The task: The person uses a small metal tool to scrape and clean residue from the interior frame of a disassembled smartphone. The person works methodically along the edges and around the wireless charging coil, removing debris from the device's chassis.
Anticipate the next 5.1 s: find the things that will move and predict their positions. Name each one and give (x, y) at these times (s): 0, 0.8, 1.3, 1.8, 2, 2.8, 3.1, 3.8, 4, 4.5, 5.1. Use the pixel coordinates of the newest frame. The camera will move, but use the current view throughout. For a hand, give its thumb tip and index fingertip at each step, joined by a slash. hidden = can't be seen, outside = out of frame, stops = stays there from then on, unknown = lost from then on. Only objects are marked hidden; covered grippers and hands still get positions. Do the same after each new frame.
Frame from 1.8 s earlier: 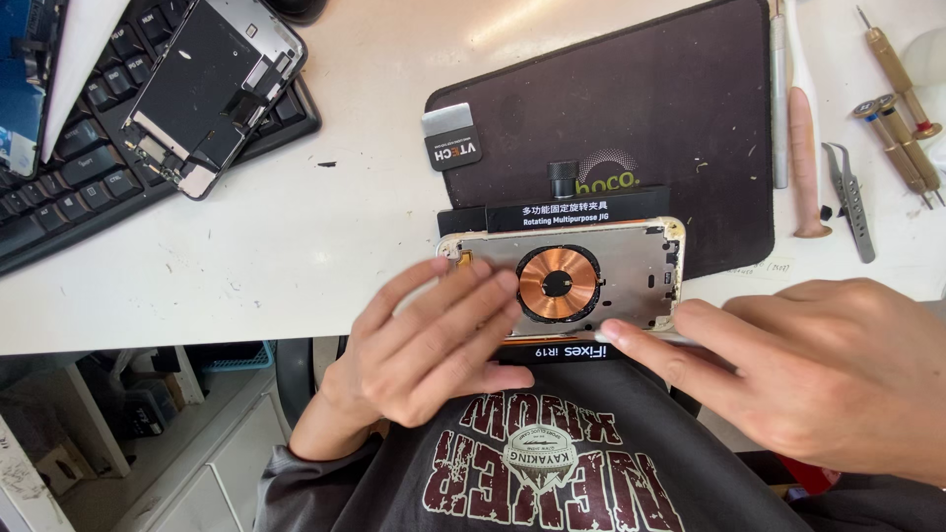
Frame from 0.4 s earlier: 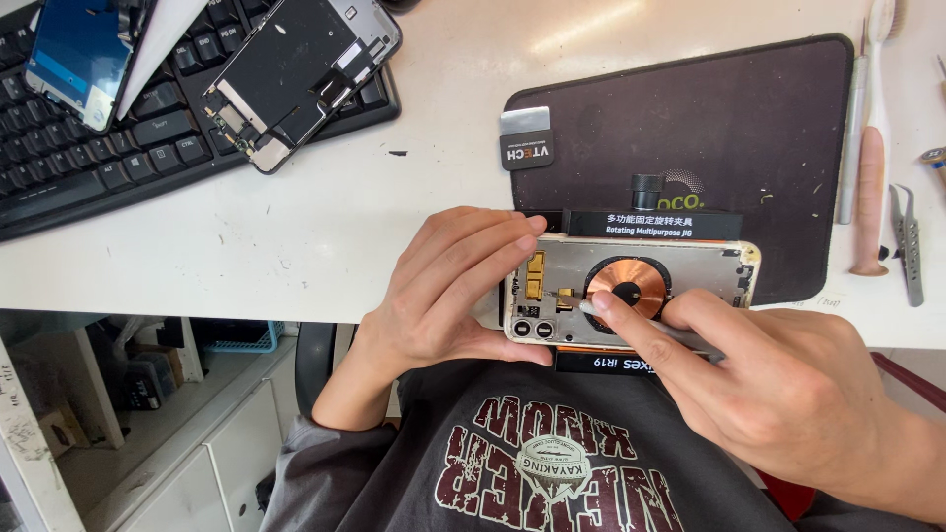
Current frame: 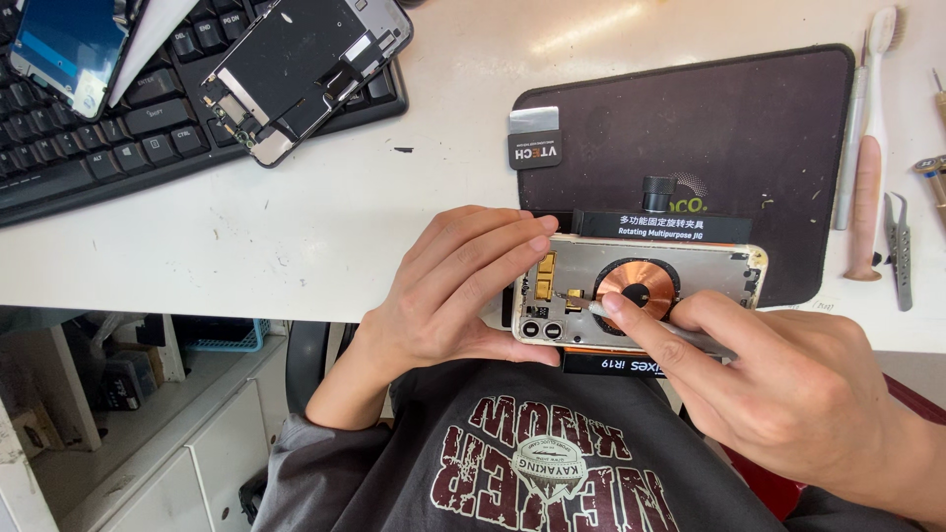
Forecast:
silver metal scraping knife: (683, 335) (696, 353) (687, 341) (666, 344) (667, 322) (858, 345) outside (923, 397) (924, 343) (911, 334) (915, 299)
phone chassis with copper coil: (639, 296) (640, 294) (637, 292) (637, 296) (636, 294) (637, 291) (684, 302) (700, 287) (715, 307) (689, 303) (686, 299)
black rotating repair jig: (639, 297) (639, 297) (639, 297) (639, 297) (639, 297) (633, 287) (665, 301) (663, 283) (677, 300) (650, 301) (650, 301)
left hand: (564, 363)/(547, 234) (540, 371)/(541, 311) (541, 394)/(519, 320) (540, 360)/(523, 301) (542, 349)/(523, 295) (624, 393)/(614, 331) (673, 408)/(759, 271) (757, 308)/(682, 161) (761, 296)/(640, 167) (679, 352)/(697, 266) (676, 347)/(697, 260)
right hand: (677, 360)/(614, 304) (690, 374)/(628, 327) (693, 356)/(629, 318) (685, 369)/(616, 324) (691, 365)/(617, 316) (866, 371)/(878, 333) outside (888, 364)/(890, 337) (875, 314)/(868, 297) (845, 284)/(852, 270) (839, 253)/(845, 250)

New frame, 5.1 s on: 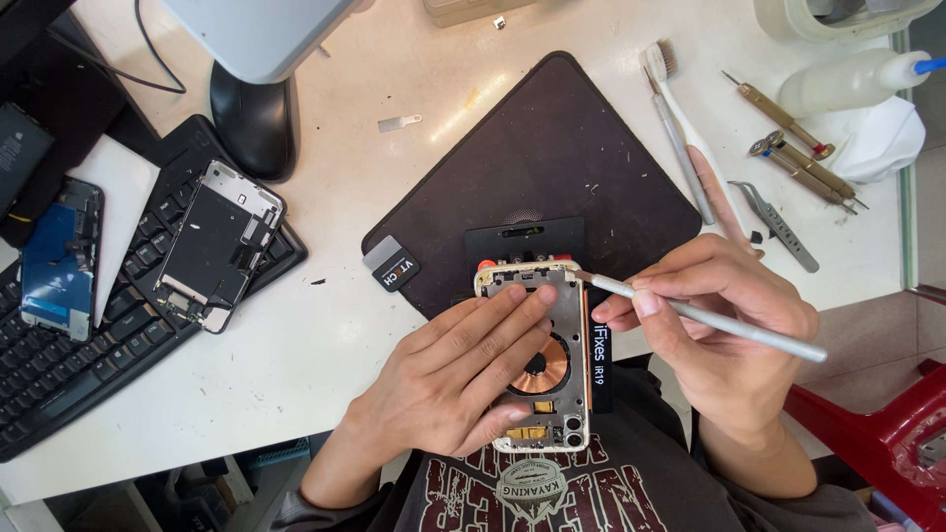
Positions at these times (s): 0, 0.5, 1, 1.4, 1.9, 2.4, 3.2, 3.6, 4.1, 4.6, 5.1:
silver metal scraping knife: (701, 316) (697, 315) (697, 317) (693, 299) (692, 299) (689, 292) (692, 303) (685, 295) (689, 307) (675, 308) (683, 308)
left hand: (532, 402)/(538, 319) (523, 383)/(538, 313) (515, 375)/(537, 312) (509, 373)/(537, 314) (503, 371)/(536, 311) (500, 382)/(538, 314) (499, 380)/(539, 312) (496, 382)/(536, 311) (499, 375)/(537, 311) stops
right hand: (639, 289)/(642, 286) (639, 290)/(642, 282) (629, 292)/(637, 281) (621, 278)/(623, 271) (626, 280)/(627, 268) (631, 276)/(626, 267) (625, 279)/(623, 264) (619, 275)/(613, 263) (618, 277)/(614, 265) (602, 283)/(599, 265) (607, 272)/(602, 262)

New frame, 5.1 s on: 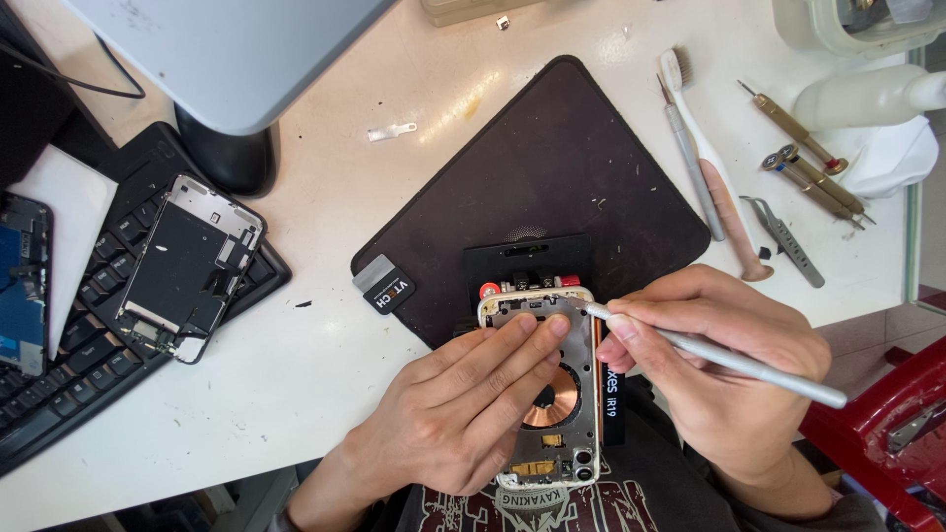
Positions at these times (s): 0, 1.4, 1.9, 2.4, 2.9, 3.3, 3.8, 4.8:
silver metal scraping knife: (707, 350) (713, 323) (697, 337) (707, 318) (709, 321) (706, 339) (702, 326) (703, 340)
right hand: (624, 308)/(618, 297) (645, 306)/(633, 290) (642, 323)/(662, 310) (663, 307)/(873, 275) (658, 304)/(819, 278) (649, 310)/(778, 303) (646, 292)/(744, 306) (643, 303)/(749, 315)

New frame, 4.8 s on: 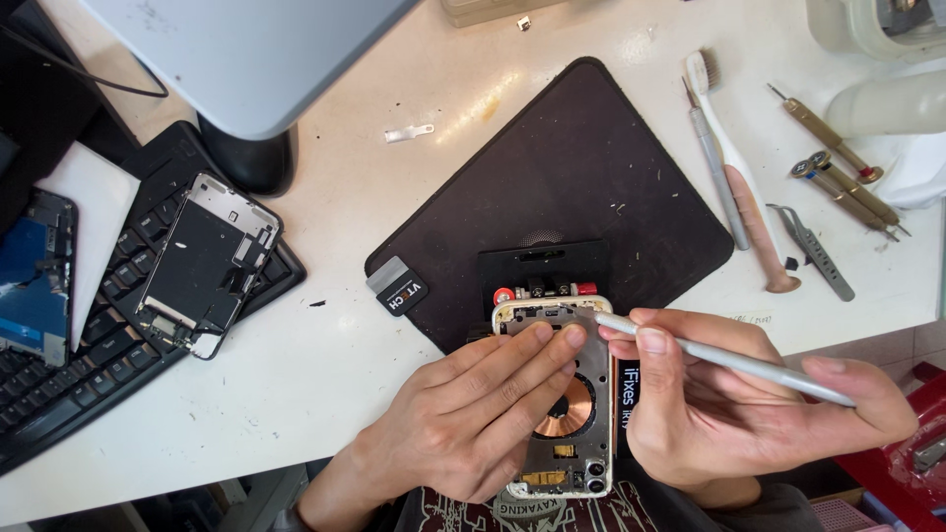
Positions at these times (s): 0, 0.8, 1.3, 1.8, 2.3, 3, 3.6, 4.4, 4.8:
silver metal scraping knife: (718, 356) (711, 344) (714, 355) (709, 348) (698, 339) (665, 331) (667, 316) (644, 358) (663, 367)
left hand: (522, 431)/(564, 359) (519, 420)/(563, 358) (521, 421)/(564, 357) (520, 427)/(563, 359) (520, 430)/(563, 358) (518, 435)/(559, 362) (514, 439)/(534, 367) (508, 434)/(540, 365) (503, 450)/(538, 363)
right hand: (657, 315)/(768, 332) (656, 298)/(772, 332) (645, 303)/(762, 336) (652, 310)/(758, 326) (641, 307)/(741, 328) (630, 311)/(739, 325) (623, 301)/(770, 254) (624, 343)/(682, 322) (663, 369)/(727, 366)

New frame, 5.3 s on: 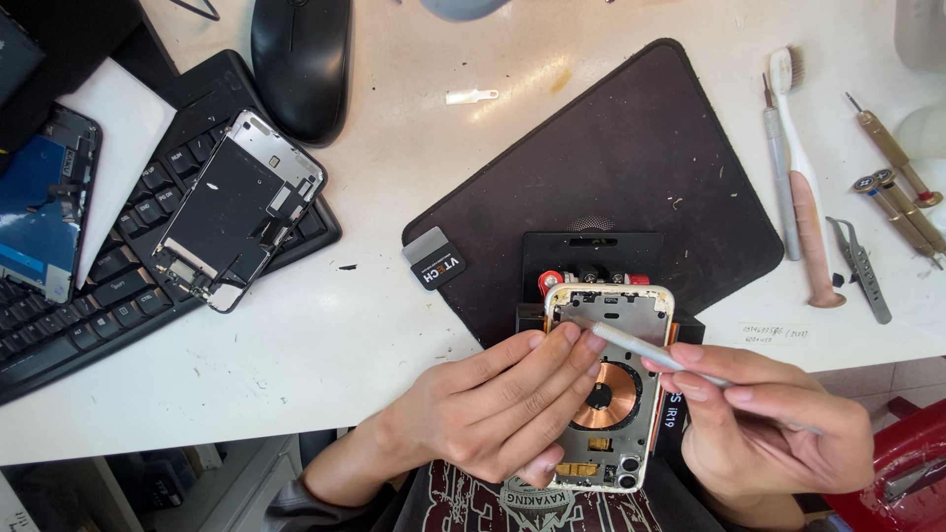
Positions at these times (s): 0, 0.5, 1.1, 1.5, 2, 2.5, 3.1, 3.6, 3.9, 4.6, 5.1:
silver metal scraping knife: (695, 372) (730, 371) (790, 411) (747, 395) (791, 386) (800, 412) (731, 448) (736, 442) (739, 442) (752, 433) (760, 428)
left hand: (545, 446)/(583, 358) (601, 467)/(545, 302) (670, 490)/(650, 336) (674, 474)/(642, 347) (654, 471)/(650, 352) (649, 434)/(657, 335) (641, 405)/(646, 321) (635, 404)/(647, 316) stops
right hand: (705, 373)/(753, 367) (744, 365)/(797, 379) (782, 391)/(882, 411) (725, 407)/(787, 402) (819, 394)/(827, 371) (839, 423)/(817, 402) (697, 419)/(728, 392) (701, 401)/(731, 388) (705, 400)/(729, 388) (718, 395)/(730, 381) (728, 386)/(737, 371)

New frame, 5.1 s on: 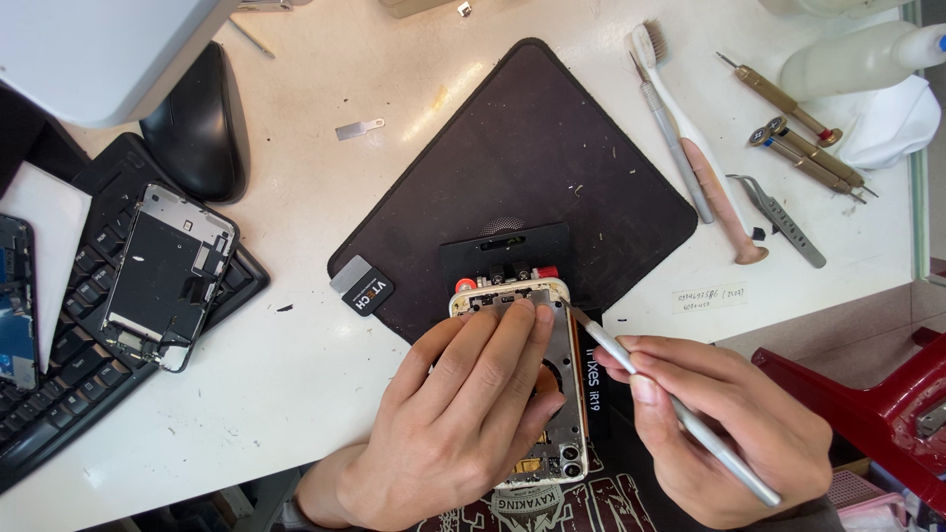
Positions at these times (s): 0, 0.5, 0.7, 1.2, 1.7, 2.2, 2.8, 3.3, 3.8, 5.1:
right hand: (640, 368)/(647, 352) (636, 379)/(646, 362) (637, 372)/(643, 359) (630, 376)/(636, 354) (627, 369)/(629, 344) (624, 367)/(630, 344) (628, 361)/(630, 337) (633, 349)/(629, 324) (631, 347)/(626, 316) (637, 352)/(631, 331)

